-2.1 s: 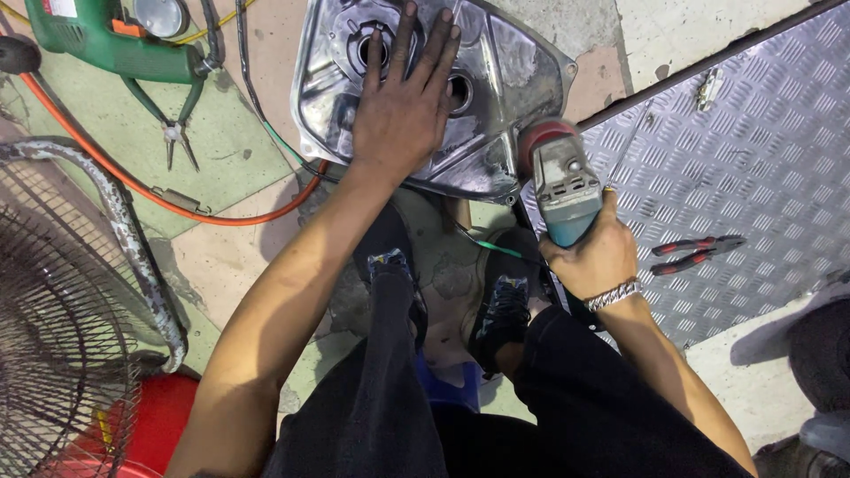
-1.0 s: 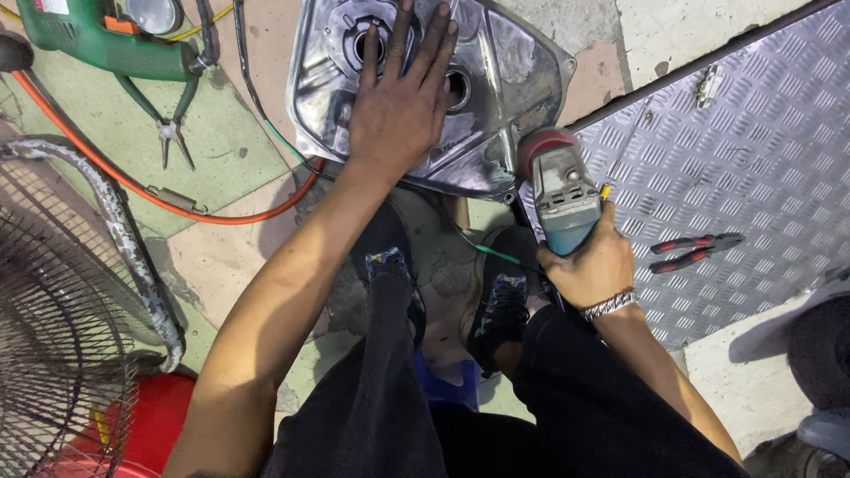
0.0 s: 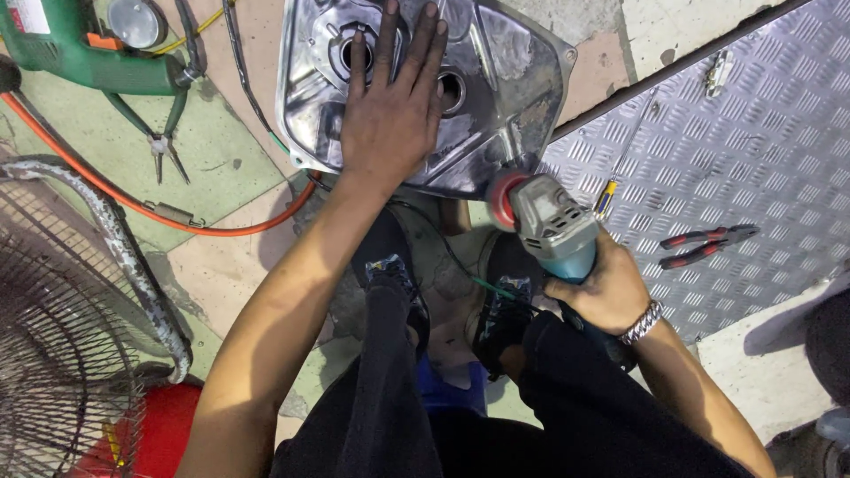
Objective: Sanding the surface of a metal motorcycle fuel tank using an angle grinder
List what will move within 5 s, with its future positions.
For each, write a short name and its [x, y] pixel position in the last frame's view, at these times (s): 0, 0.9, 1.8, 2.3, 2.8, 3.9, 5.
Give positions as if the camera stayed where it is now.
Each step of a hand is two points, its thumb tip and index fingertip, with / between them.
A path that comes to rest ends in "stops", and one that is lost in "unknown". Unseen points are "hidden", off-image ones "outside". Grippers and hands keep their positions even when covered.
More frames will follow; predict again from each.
teal and grey angle grinder: [563, 239] [584, 220] [581, 194] [581, 192] [574, 212] [587, 211] [579, 208]
right hand: [552, 289]/[570, 233] [572, 268]/[600, 207] [569, 238]/[616, 189] [566, 236]/[612, 183] [562, 264]/[587, 207] [576, 255]/[618, 204] [566, 259]/[592, 199]

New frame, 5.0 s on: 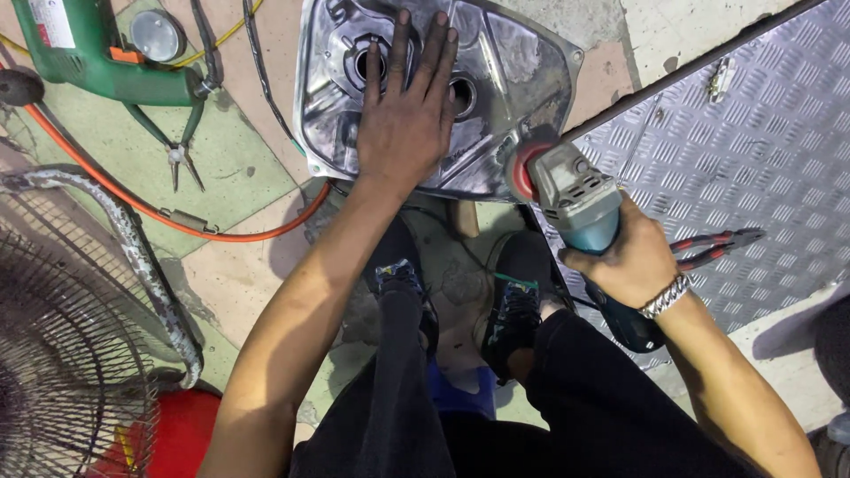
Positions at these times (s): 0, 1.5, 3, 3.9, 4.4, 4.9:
teal and grey angle grinder: [584, 208] [578, 158] [567, 156] [566, 172] [552, 182] [554, 180]
left hand: [453, 92]/[452, 30] [453, 91]/[451, 28] [449, 91]/[450, 28] [433, 96]/[454, 33] stops
right hand: [573, 259]/[597, 200] [571, 205]/[611, 161] [560, 200]/[609, 141] [558, 215]/[601, 157] [549, 223]/[591, 170] [546, 223]/[590, 162]

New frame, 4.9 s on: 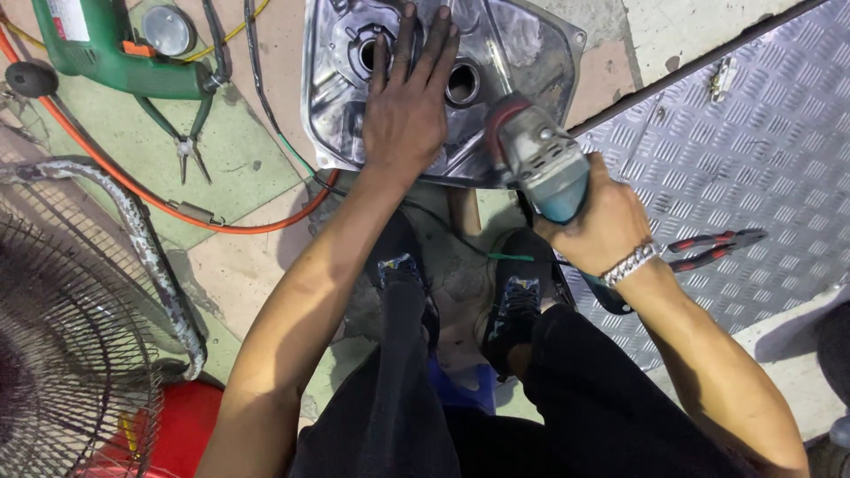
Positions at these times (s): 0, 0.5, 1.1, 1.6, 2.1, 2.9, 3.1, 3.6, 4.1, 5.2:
teal and grey angle grinder: [554, 175] [542, 188] [558, 169] [552, 192] [564, 201] [600, 207] [608, 206] [588, 193] [597, 174] [592, 160]
left hand: [436, 88]/[454, 28] [437, 86]/[454, 29] [434, 93]/[457, 30] [435, 89]/[454, 29] [433, 91]/[455, 29] [480, 112]/[454, 34] [474, 112]/[462, 40] [466, 104]/[458, 30] [468, 104]/[458, 35] [461, 93]/[460, 32]
right hand: [545, 218]/[590, 158] [538, 233]/[571, 182] [553, 214]/[609, 141] [550, 242]/[581, 190] [556, 249]/[588, 193] [582, 254]/[618, 206] [589, 251]/[633, 200] [576, 237]/[612, 192] [581, 218]/[625, 176] [576, 210]/[619, 164]

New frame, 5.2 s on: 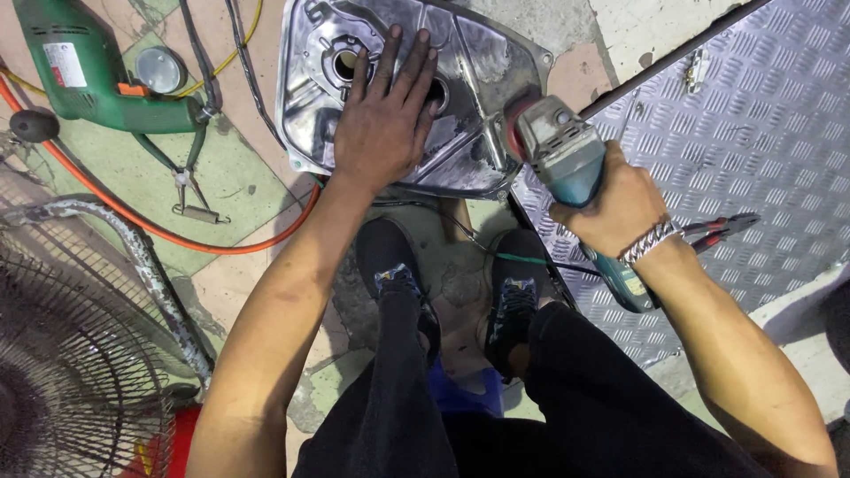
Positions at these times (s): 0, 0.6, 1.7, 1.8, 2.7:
teal and grey angle grinder: [570, 161] [579, 153] [558, 157] [556, 157] [552, 160]

